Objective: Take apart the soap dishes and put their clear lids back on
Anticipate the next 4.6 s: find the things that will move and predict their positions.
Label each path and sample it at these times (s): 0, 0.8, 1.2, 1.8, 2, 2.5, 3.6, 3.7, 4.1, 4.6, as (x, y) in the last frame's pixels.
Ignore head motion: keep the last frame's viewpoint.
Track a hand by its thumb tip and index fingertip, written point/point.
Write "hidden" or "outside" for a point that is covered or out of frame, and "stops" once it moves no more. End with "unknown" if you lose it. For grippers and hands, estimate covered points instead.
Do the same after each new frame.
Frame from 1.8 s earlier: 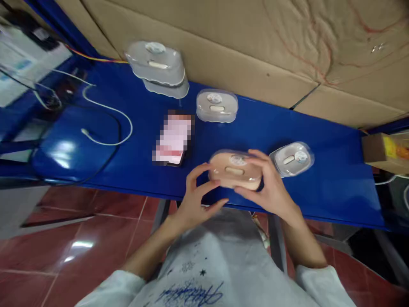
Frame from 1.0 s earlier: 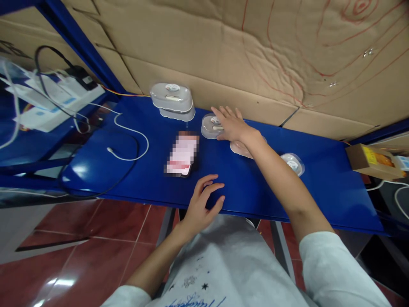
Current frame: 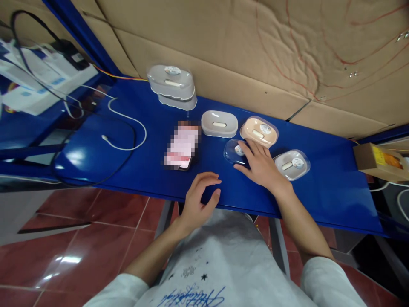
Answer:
grey soap dish: (219, 125) (230, 171) (226, 177) (228, 154) (225, 147) (222, 147) (221, 147) (228, 147) (221, 178) (215, 181)
clear lid with sticker: (235, 152) (271, 148) (265, 149) (265, 149) (265, 149) (252, 143) (246, 137) stops
cream soap dish tray: hidden (228, 171) (227, 177) (223, 189) (225, 194) (222, 187) (217, 191) (218, 191) (204, 190) (215, 181)
left hand: (216, 189)/(220, 184) (228, 186)/(237, 177) (222, 193)/(207, 159) (217, 205)/(213, 172) (216, 208)/(221, 181) (214, 203)/(222, 182) (223, 212)/(208, 173) (223, 211)/(207, 172) (220, 200)/(203, 168) (206, 182)/(203, 164)
right hand: (236, 164)/(238, 142) (243, 162)/(240, 141) (230, 195)/(220, 175) (228, 170)/(227, 151) (228, 166)/(228, 142) (248, 152)/(253, 136) (230, 162)/(225, 153) (237, 167)/(231, 156) (241, 201)/(230, 188) (232, 205)/(221, 192)

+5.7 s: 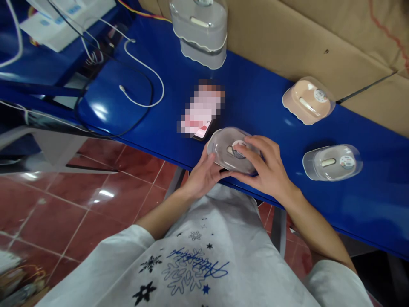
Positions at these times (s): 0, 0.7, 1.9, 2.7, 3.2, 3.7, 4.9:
peach soap dish: (307, 103) (307, 103) (269, 161) (262, 171) (283, 146) (286, 142) (287, 137)
clear lid with sticker: (312, 97) (312, 97) (279, 159) (271, 166) (293, 144) (317, 110) (313, 120)
cream soap dish tray: hidden hidden hidden (251, 179) (259, 165) (261, 175) (245, 157)
grey soap dish: (231, 152) (249, 138) (259, 103) stops
clear lid with sticker: (235, 148) (253, 135) (260, 97) stops
left hand: (215, 150)/(221, 137) (226, 161)/(224, 139) (237, 157)/(254, 158) (245, 163)/(247, 146) (250, 185)/(263, 172) (251, 191)/(262, 189) (232, 160)/(241, 146)
right hand: (233, 173)/(233, 146) (248, 158)/(255, 127) (264, 174)/(282, 147) (261, 184)/(274, 157) (274, 158)/(295, 136) (302, 125)/(325, 103) (282, 150)/(280, 140)

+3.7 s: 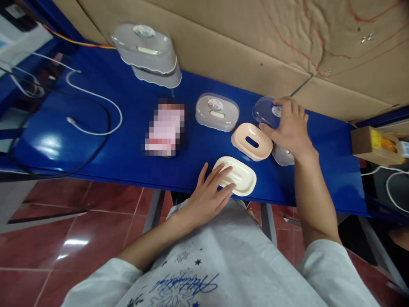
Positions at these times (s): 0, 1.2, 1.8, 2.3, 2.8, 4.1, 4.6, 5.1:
peach soap dish: (252, 142) (251, 138) (219, 169) (222, 170) (220, 172) (242, 153) (260, 118) (260, 118)
clear lid with sticker: (268, 111) (265, 120) (265, 120) (258, 124) (224, 167) (245, 150) (262, 114) (262, 114)
cream soap dish tray: (235, 177) (216, 164) (219, 169) (223, 170) hidden hidden hidden hidden
clear lid with sticker: (284, 153) (284, 153) (284, 153) (284, 153) (284, 153) (284, 153) (284, 153) (293, 143)
left hand: (229, 194)/(238, 189) (203, 170)/(211, 154) (209, 171)/(217, 160) (210, 171)/(217, 158) (207, 166)/(224, 163) (211, 170)/(222, 158) (216, 176)/(226, 168) (217, 176)/(228, 174)
right hand: (260, 125)/(272, 105) (247, 150)/(245, 142) (231, 184)/(216, 177) (251, 137)/(261, 121) (228, 189)/(226, 165) (242, 169)/(246, 148) (291, 137)/(290, 122) (272, 161)/(277, 143)

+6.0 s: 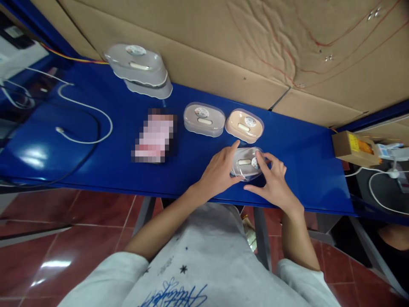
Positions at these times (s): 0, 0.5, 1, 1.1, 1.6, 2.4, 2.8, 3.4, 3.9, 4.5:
grey soap dish: (246, 164) (237, 165) (231, 154) (230, 155) (224, 158) (228, 147) (227, 153) stops
clear lid with sticker: (248, 161) (240, 163) (243, 156) (243, 156) (239, 160) (234, 144) (246, 140) (246, 131) (248, 134) (248, 134)
cream soap dish tray: hidden hidden hidden hidden (218, 160) (221, 183) (221, 183) (220, 185) (213, 184) (198, 182)
left hand: (242, 179)/(241, 141) (241, 184)/(235, 145) (237, 174)/(223, 140) (237, 173)/(222, 140) (234, 178)/(216, 144) (206, 193)/(215, 178) (216, 199)/(219, 180) (217, 199)/(221, 178) (183, 197)/(192, 207) (176, 176)/(190, 168)
right hand: (245, 185)/(256, 152) (240, 187)/(239, 147) (236, 183)/(241, 140) (236, 182)/(241, 140) (232, 187)/(237, 144) (230, 166)/(232, 132) (241, 160)/(243, 127) (242, 138)/(251, 119) (210, 203)/(207, 196) (229, 172)/(223, 161)

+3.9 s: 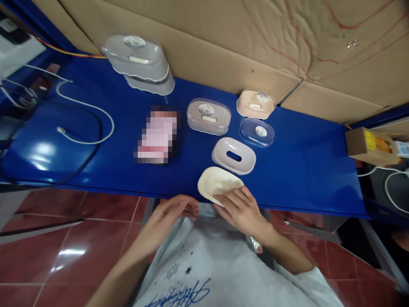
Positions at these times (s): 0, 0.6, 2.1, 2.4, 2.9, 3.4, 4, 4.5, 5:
grey soap dish: (208, 119) (208, 119) (208, 119) (208, 119) (208, 119) (208, 119) (208, 119) (209, 128) (210, 160)
clear lid with sticker: (209, 113) (209, 113) (209, 113) (209, 113) (209, 113) (209, 113) (209, 113) (210, 122) (211, 153)
grey soap dish: (234, 156) (233, 156) (211, 163) (214, 162) (209, 164) (211, 162) (255, 137) (267, 137) (267, 137)
clear lid with sticker: (257, 132) (257, 132) (251, 132) (239, 143) (220, 161) (221, 160) (259, 134) (271, 134) (271, 134)
cream soap dish tray: (219, 185) (203, 183) (216, 164) (219, 162) hidden hidden hidden hidden hidden
left hand: (189, 200)/(198, 208) (180, 177)/(195, 168) (196, 156)/(208, 147) (200, 157)/(211, 147) (202, 162)/(223, 155) (212, 168)/(209, 151) (208, 177)/(206, 161) (201, 170)/(193, 151) (198, 171)/(201, 151)
right hand: (216, 205)/(213, 198) (236, 172)/(230, 162) (248, 144)/(252, 126) (239, 154)/(244, 133) (215, 179)/(223, 148) (222, 183)/(222, 149) (246, 150)/(251, 119) (211, 143)/(214, 113) (215, 174)/(213, 141)

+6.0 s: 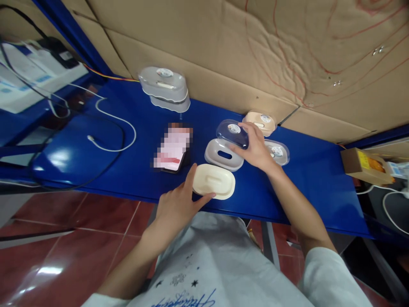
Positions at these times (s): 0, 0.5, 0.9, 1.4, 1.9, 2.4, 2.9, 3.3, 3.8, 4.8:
grey soap dish: (277, 154) (277, 154) (277, 154) (277, 154) (270, 154) (265, 178) (277, 182) (268, 184) (270, 179) (265, 168)
clear lid with sticker: (279, 152) (279, 152) (279, 152) (279, 152) (273, 151) (270, 176) (288, 182) (276, 183) (280, 179) (265, 143)
left hand: (209, 192)/(192, 166) (206, 190)/(197, 171) (197, 190)/(192, 174) (198, 193)/(191, 172) (206, 194)/(208, 184) (243, 220)/(251, 213) (248, 221)/(256, 215) (242, 214)/(255, 206) (245, 209)/(253, 203) (251, 212)/(256, 208)
right hand: (229, 147)/(236, 125) (234, 140)/(231, 124) (216, 202)/(216, 196) (216, 199)/(214, 193) (268, 165)/(275, 135) (265, 191)/(266, 165) (272, 200)/(282, 171) (270, 203)/(277, 172) (274, 196)/(284, 167) (263, 153)/(260, 135)

